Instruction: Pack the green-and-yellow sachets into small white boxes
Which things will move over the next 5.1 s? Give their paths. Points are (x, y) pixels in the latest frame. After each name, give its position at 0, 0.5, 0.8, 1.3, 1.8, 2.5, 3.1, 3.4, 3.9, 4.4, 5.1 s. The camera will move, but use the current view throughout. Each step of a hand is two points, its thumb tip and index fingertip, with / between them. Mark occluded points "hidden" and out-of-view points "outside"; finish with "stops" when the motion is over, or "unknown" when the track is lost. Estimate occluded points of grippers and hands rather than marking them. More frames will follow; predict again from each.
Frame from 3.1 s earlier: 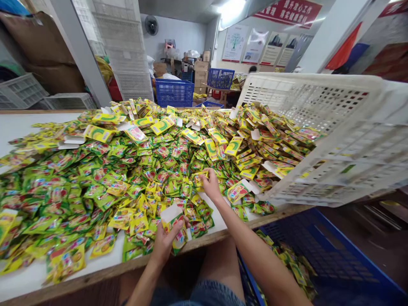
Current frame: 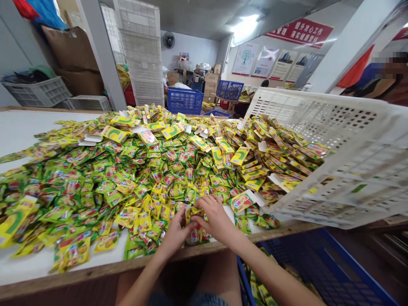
small yellow carton with white flap: (242, 201) (242, 201) (242, 201) (242, 201) (242, 201) (242, 201) (242, 201) (241, 200) (187, 229) (181, 221) (181, 221)
left hand: (198, 223)/(194, 208) (200, 219)/(200, 209) (200, 220)/(200, 209) (196, 218)/(191, 207) (192, 220)/(193, 212) (190, 222)/(192, 221) (187, 224)/(186, 217) (188, 226)/(188, 225) (195, 232)/(196, 226) (191, 226)/(191, 222) (191, 227)/(191, 223)
right hand: (194, 217)/(196, 212) (194, 210)/(195, 209) (192, 213)/(194, 220) (204, 216)/(202, 211) (200, 217)/(197, 213) (199, 220)/(197, 219) (276, 234)/(273, 232) (244, 205)/(252, 199) (208, 216)/(203, 209) (213, 208)/(209, 206) (213, 212)/(207, 208)

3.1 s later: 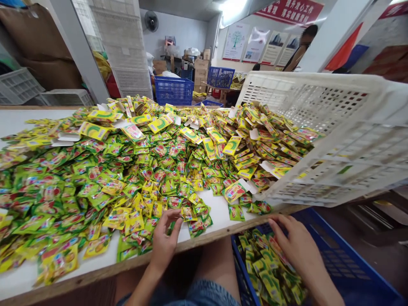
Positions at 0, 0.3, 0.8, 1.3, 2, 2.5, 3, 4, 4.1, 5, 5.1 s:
small yellow carton with white flap: (235, 190) (234, 190) (180, 225) (174, 218) (174, 218) (174, 219) (175, 220) (176, 220) (178, 221) stops
green sachet bunch: hidden hidden hidden (201, 212) (203, 211) (204, 212) (207, 205) (191, 206) (193, 206) (188, 207) (191, 203)
left hand: (180, 221)/(179, 214) (180, 223)/(181, 222) (188, 228)/(189, 222) (184, 223)/(184, 218) (184, 223)/(184, 219) (184, 224)/(184, 222) (184, 224)/(183, 222) (185, 224)/(182, 214) stops
right hand: (267, 221)/(265, 219) (237, 195)/(244, 189) (200, 212)/(195, 204) (206, 201)/(202, 200) (206, 206)/(200, 202) (210, 209)/(200, 203) (200, 207)/(201, 202) (192, 210)/(190, 205) (194, 209)/(190, 202) stops

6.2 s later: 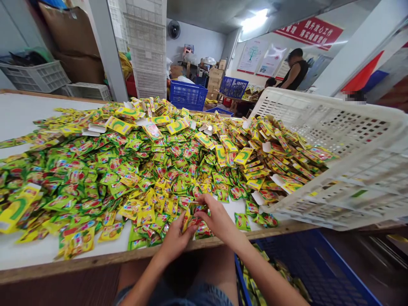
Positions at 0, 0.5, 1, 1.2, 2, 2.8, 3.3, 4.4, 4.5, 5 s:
small yellow carton with white flap: (191, 222) (192, 218) (191, 221) (191, 226) (192, 227) (190, 225) (243, 230) hidden hidden hidden
small yellow carton with green arc: (243, 156) (243, 156) (243, 156) (243, 156) (243, 156) (243, 156) (243, 156) (227, 150) (223, 150) (170, 214)
small yellow carton with white flap: hidden hidden hidden hidden (221, 155) (221, 155) (221, 155) (218, 159) (214, 166) (208, 214)
left hand: (196, 225)/(196, 214) (192, 220)/(187, 206) (188, 218)/(188, 210) (190, 219)/(191, 212) (189, 217)/(191, 214) (188, 217)/(190, 213) (187, 219)/(188, 212) (187, 218)/(189, 216) (187, 218)/(189, 216) (176, 215)/(177, 207)
right hand: (199, 211)/(195, 203) (200, 218)/(201, 209) (198, 212)/(195, 206) (195, 216)/(191, 214) (198, 217)/(194, 215) (197, 216)/(194, 214) (245, 220)/(240, 220) (228, 167)/(229, 160) (225, 169)/(225, 165) (186, 231)/(175, 215)

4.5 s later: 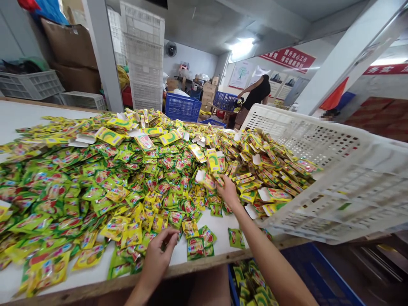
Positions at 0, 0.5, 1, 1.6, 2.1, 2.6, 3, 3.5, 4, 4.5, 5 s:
small yellow carton with green arc: (215, 162) (158, 234) (159, 238) (162, 236) (161, 238) (164, 240) (163, 248) (165, 247) (166, 244) stops
small yellow carton with white flap: (207, 179) (197, 235) stops
yellow sachet bunch: hidden hidden hidden (208, 202) (193, 205) (195, 211) (199, 209) (181, 216) (185, 220) (175, 223) (173, 227)
left hand: (177, 237)/(180, 234) (165, 235)/(167, 224) (168, 235)/(170, 227) (169, 234)/(172, 230) (170, 235)/(174, 230) (172, 238)/(167, 220) (177, 243)/(176, 235) (175, 242)/(176, 231) (175, 240)/(175, 230) (182, 238)/(181, 231) (181, 239)/(180, 231)
right hand: (218, 182)/(218, 177) (175, 253)/(165, 235) (199, 204)/(196, 194) (207, 201)/(209, 202) (191, 207)/(194, 200) (194, 212)/(196, 206) (198, 211)/(199, 206) (179, 215)/(180, 216) (182, 225)/(183, 218) (175, 227)/(174, 224) (175, 230)/(174, 228)

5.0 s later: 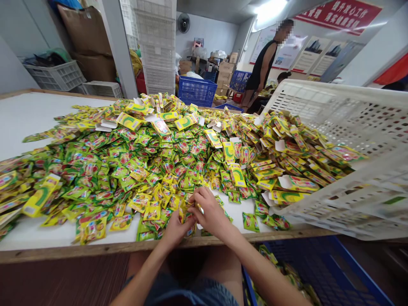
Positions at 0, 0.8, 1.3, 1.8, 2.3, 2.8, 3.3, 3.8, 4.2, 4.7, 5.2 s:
small yellow carton with white flap: (215, 212) (215, 212) (215, 212) (215, 212) (235, 214) (206, 234) (190, 216) (195, 220) (197, 223) (195, 218) (194, 219)
green-and-yellow sachet bunch: hidden hidden hidden hidden hidden hidden (203, 214) (209, 218) (207, 227) (221, 206) (225, 214)
left hand: (197, 216)/(195, 209) (188, 216)/(190, 210) (189, 214)/(190, 211) (186, 220)/(189, 214) (186, 220)/(189, 216) (196, 226)/(200, 221) (190, 224)/(188, 212) (194, 227)/(194, 219) (195, 231)/(195, 223) (193, 226)/(192, 224) (193, 226)/(192, 221)
right hand: (192, 208)/(190, 206) (197, 211)/(194, 207) (195, 212)/(192, 212) (196, 218)/(192, 217) (243, 224)/(247, 212) (227, 245)/(206, 222) (207, 215)/(204, 206) (210, 212)/(211, 215) (210, 220)/(210, 221) (223, 215)/(224, 209) (226, 219)/(228, 213)

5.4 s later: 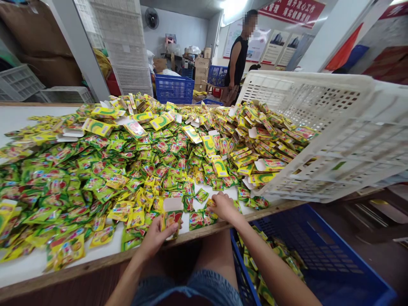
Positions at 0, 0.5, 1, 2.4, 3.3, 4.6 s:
small yellow carton with white flap: (171, 218) (173, 217) (175, 217) (187, 214) (188, 220) (190, 212)
green-and-yellow sachet bunch: (210, 207) (214, 210) (211, 213) (204, 214) (200, 203) hidden
left hand: (178, 224)/(177, 220) (178, 220)/(179, 218) (181, 222)/(179, 219) (196, 219)/(194, 218) (200, 224)/(196, 232) (190, 213)/(185, 200)
right hand: (209, 209)/(213, 205) (211, 211)/(213, 204) (210, 214)/(212, 209) (208, 201)/(201, 201) (199, 204)/(198, 206) (195, 208)/(196, 200)

